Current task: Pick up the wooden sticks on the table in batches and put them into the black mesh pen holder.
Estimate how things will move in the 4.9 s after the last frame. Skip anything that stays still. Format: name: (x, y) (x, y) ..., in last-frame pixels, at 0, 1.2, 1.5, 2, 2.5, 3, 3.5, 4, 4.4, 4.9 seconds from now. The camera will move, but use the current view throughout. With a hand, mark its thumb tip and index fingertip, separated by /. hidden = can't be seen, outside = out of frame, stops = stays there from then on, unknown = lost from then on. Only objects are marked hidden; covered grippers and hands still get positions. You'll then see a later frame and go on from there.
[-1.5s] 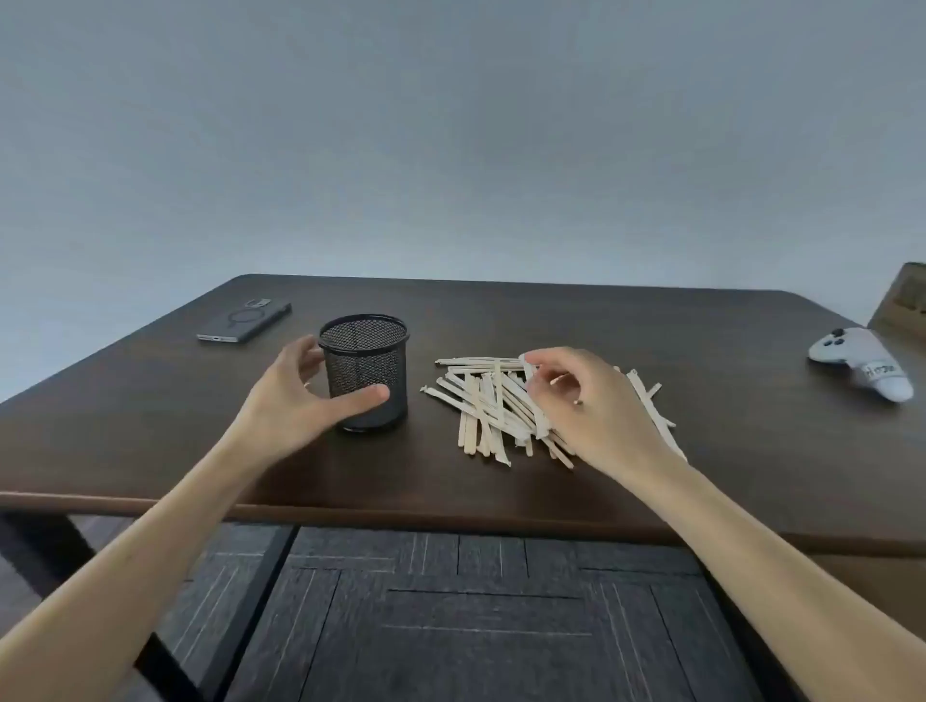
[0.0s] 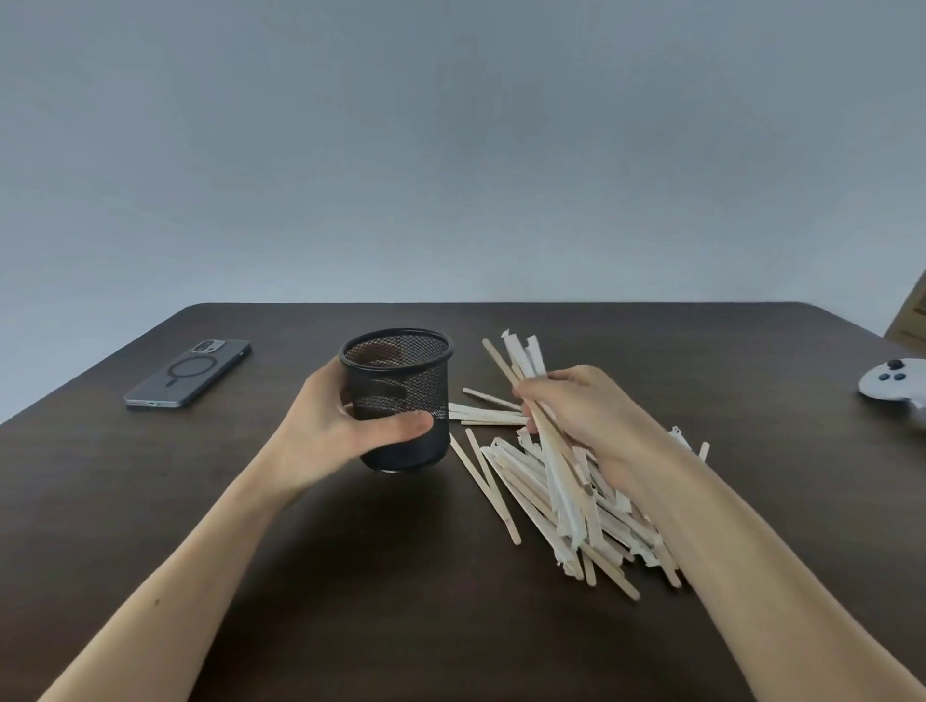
black mesh pen holder: (398, 400) (422, 423) (405, 414) (394, 415) (397, 423) stops
bunch of wooden sticks: (550, 434) (516, 282) (455, 359) (422, 391) (423, 394) (422, 392) (422, 392) (424, 394) stops
bunch of wooden sticks: hidden hidden hidden hidden (563, 470) (586, 463) (629, 453) (623, 410) (582, 397) (570, 285)
left hand: (423, 428)/(408, 369) (442, 462)/(431, 385) (429, 450)/(418, 382) (425, 453)/(409, 383) (427, 456)/(410, 385) (424, 454)/(406, 384) (425, 451)/(407, 383) (426, 453)/(408, 386) (428, 456)/(412, 389) (425, 463)/(414, 387)
right hand: (522, 390)/(515, 418) (539, 213)/(506, 262) (440, 297)/(411, 326) (512, 467)/(593, 459) (550, 441)/(568, 456) (561, 441)/(559, 448) (601, 427)/(591, 430) (600, 365)/(588, 394) (547, 355)/(542, 360) (568, 230)/(526, 274)

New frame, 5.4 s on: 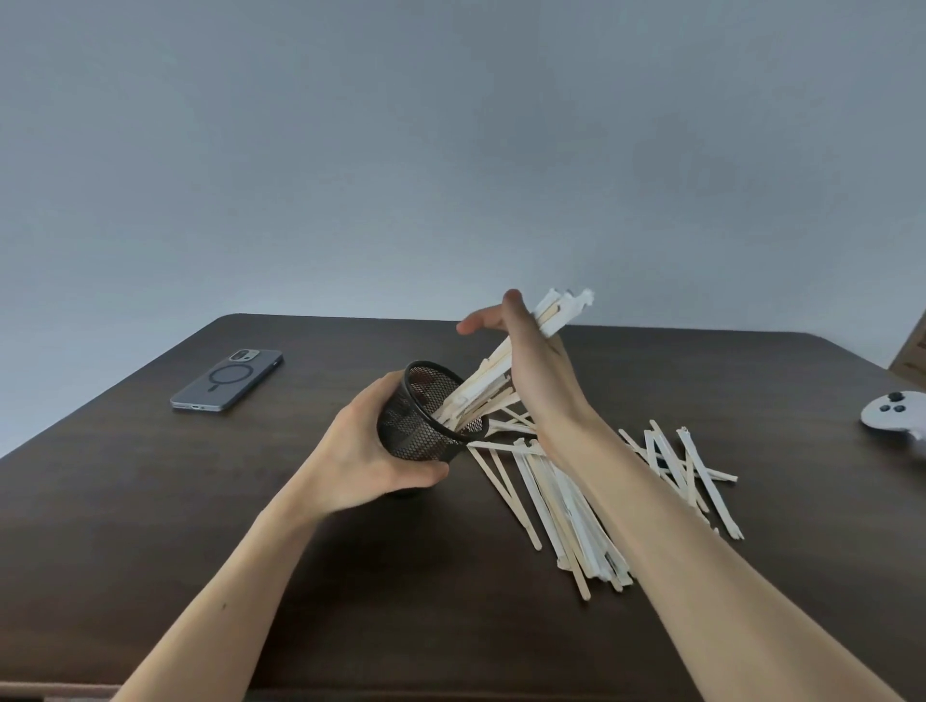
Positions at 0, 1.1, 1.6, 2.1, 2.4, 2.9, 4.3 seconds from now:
bunch of wooden sticks: (509, 359) (467, 405) (468, 404) (470, 404) hidden hidden hidden
bunch of wooden sticks: (574, 514) (589, 500) (601, 418) (623, 380) (574, 346) (478, 396) (483, 400)
bunch of wooden sticks: hidden hidden (576, 513) (576, 513) (576, 513) (576, 513) (600, 512)
right hand: (514, 289)/(452, 327) (578, 462)/(593, 468) (586, 390)/(580, 398) (629, 350)/(610, 375) (580, 303)/(552, 344) (579, 357)/(548, 365) (584, 484)/(584, 468)

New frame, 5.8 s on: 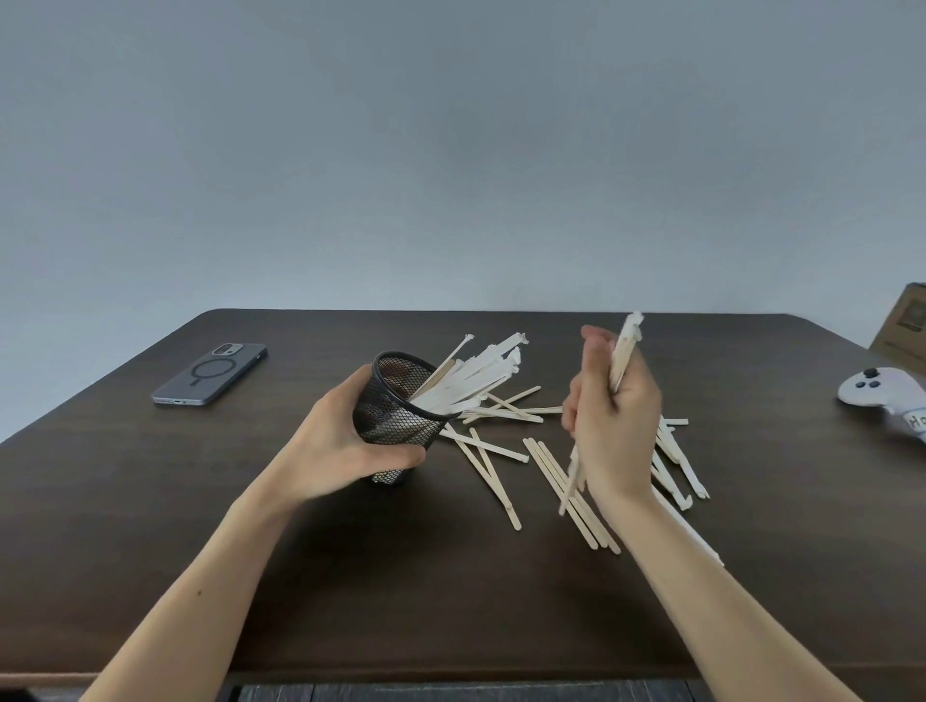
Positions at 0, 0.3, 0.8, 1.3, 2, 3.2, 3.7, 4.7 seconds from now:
bunch of wooden sticks: (605, 401) (592, 407) (620, 368) (465, 347) (430, 386) hidden hidden hidden
bunch of wooden sticks: (570, 495) (570, 495) (570, 495) hidden hidden (563, 439) (591, 423) (630, 324)
left hand: (415, 454)/(412, 391) (418, 454)/(412, 390) (410, 458)/(399, 374) stops
right hand: (600, 335)/(581, 338) (563, 365)/(558, 362) (633, 326)/(613, 350) (445, 290)/(470, 332) (474, 479)/(542, 464) (557, 441)/(556, 435) (551, 379)/(571, 413) (636, 293)/(604, 328)

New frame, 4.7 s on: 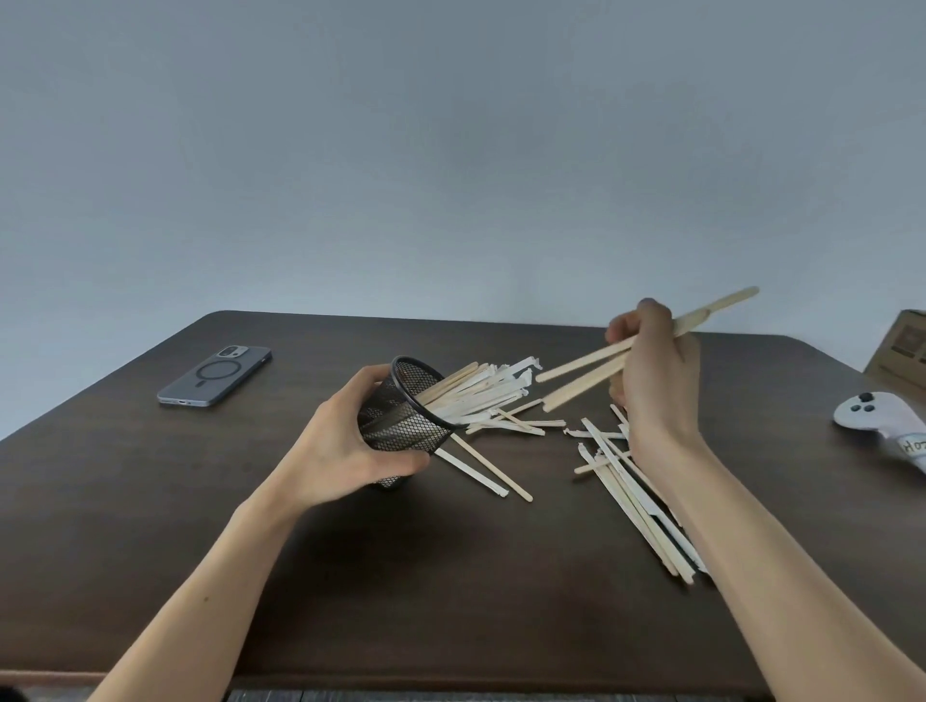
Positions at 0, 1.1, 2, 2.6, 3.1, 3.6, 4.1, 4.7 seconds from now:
bunch of wooden sticks: (637, 495) (637, 495) (648, 486) (641, 427) (631, 388) (639, 370) (614, 408) (636, 387)
left hand: (419, 464)/(410, 383) (432, 474)/(428, 392) (438, 471)/(422, 394) (436, 468)/(420, 391) (433, 465)/(419, 389) (434, 463)/(416, 388) (431, 464)/(413, 385) (428, 466)/(412, 381)
right hand: (642, 312)/(611, 345) (570, 468)/(598, 450) (604, 472)/(601, 447) (584, 389)/(574, 401) (563, 346)/(562, 381) (565, 335)/(586, 376) (552, 357)/(561, 392) (611, 360)/(589, 395)

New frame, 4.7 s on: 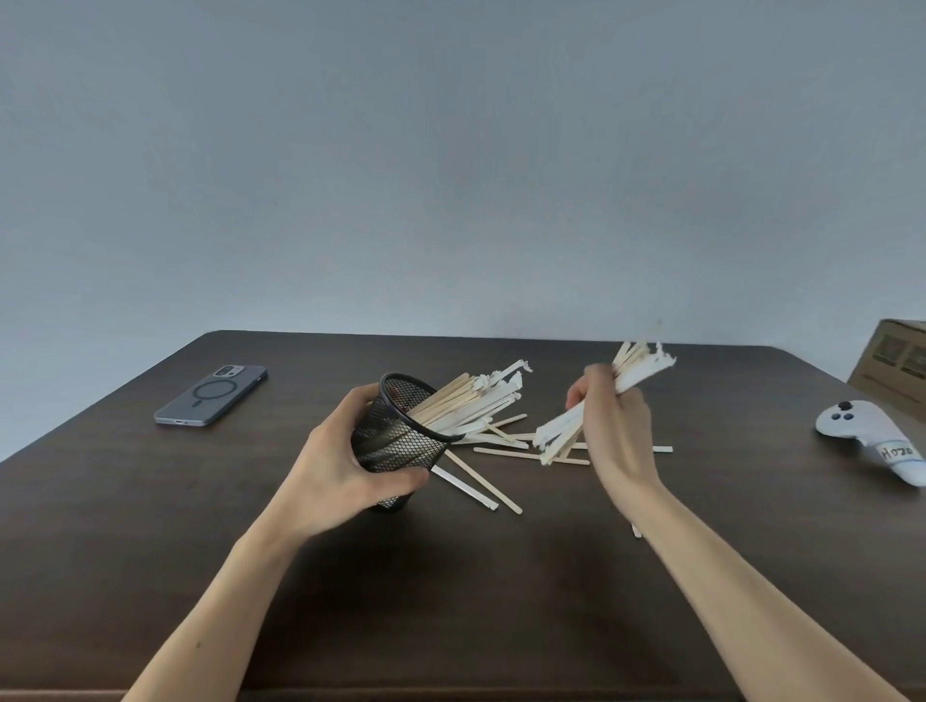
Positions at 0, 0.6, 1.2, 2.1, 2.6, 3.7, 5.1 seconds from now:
black mesh pen holder: (399, 437) (405, 442) (368, 423) (347, 429) stops
bunch of wooden sticks: (600, 402) (465, 402) (426, 395) (405, 402) stops
bunch of wooden sticks: (495, 441) (495, 441) (495, 441) (476, 453) (489, 458) (528, 357) (537, 408)
left hand: (419, 480)/(403, 398) (422, 493)/(415, 405) (388, 468)/(381, 390) (362, 473)/(364, 398) (359, 475)/(359, 399) (357, 468)/(355, 391) (358, 476)/(356, 397)
right hand: (593, 375)/(573, 408) (465, 316)/(483, 366) (498, 451)/(515, 422) (472, 469)/(499, 467) (502, 458)/(498, 458) (503, 347)/(506, 361) (537, 372)/(511, 405)

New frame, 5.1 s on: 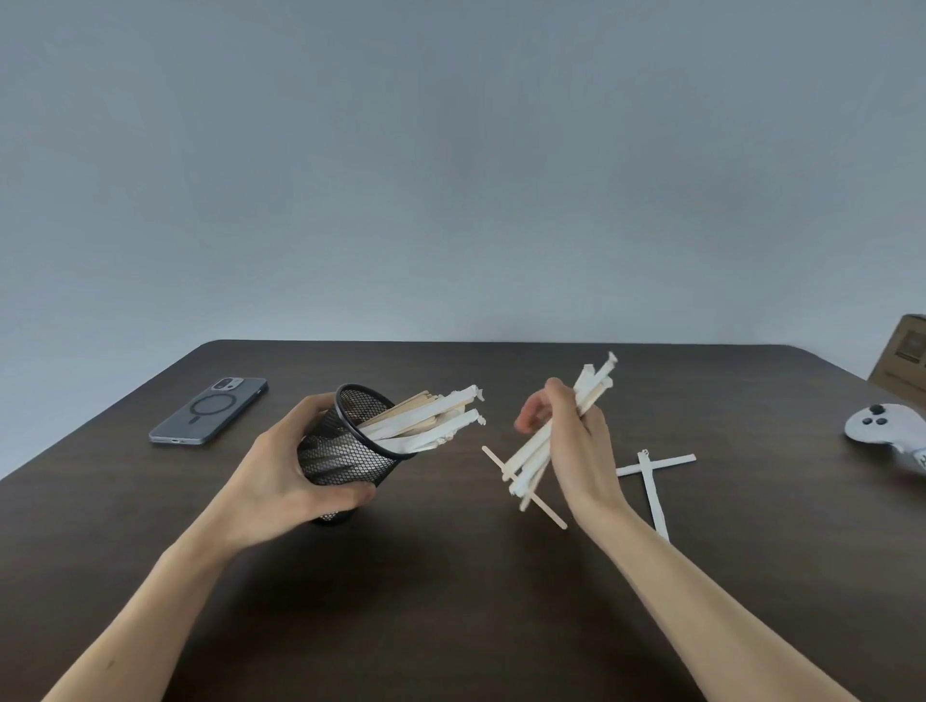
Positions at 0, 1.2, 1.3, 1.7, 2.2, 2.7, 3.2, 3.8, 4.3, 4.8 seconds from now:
black mesh pen holder: (349, 450) (353, 451) (355, 453) (378, 454) (422, 460) (417, 463) (415, 465) (413, 468) (412, 467) (431, 474)
bunch of wooden sticks: (560, 430) (430, 417) hidden hidden hidden hidden hidden hidden hidden hidden
small bunch of wooden sticks: (648, 473) (648, 473) (648, 473) (652, 469) (649, 478) (619, 470) (612, 424) (590, 459) (649, 344) hidden
left hand: (365, 502)/(361, 414) (371, 501)/(365, 417) (375, 502)/(368, 419) (400, 499)/(387, 419) (442, 510)/(430, 427) (440, 515)/(428, 427) (435, 515)/(423, 424) (431, 516)/(417, 426) (430, 516)/(416, 427) (451, 520)/(423, 436)
right hand: (553, 384)/(526, 420) (505, 480)/(526, 485) (514, 479)/(527, 486) (579, 456)/(588, 463) (671, 494)/(662, 491) (617, 460)/(608, 455) (611, 423)/(619, 438) (577, 395)/(572, 431) (699, 303)/(653, 334) (576, 305)/(532, 318)

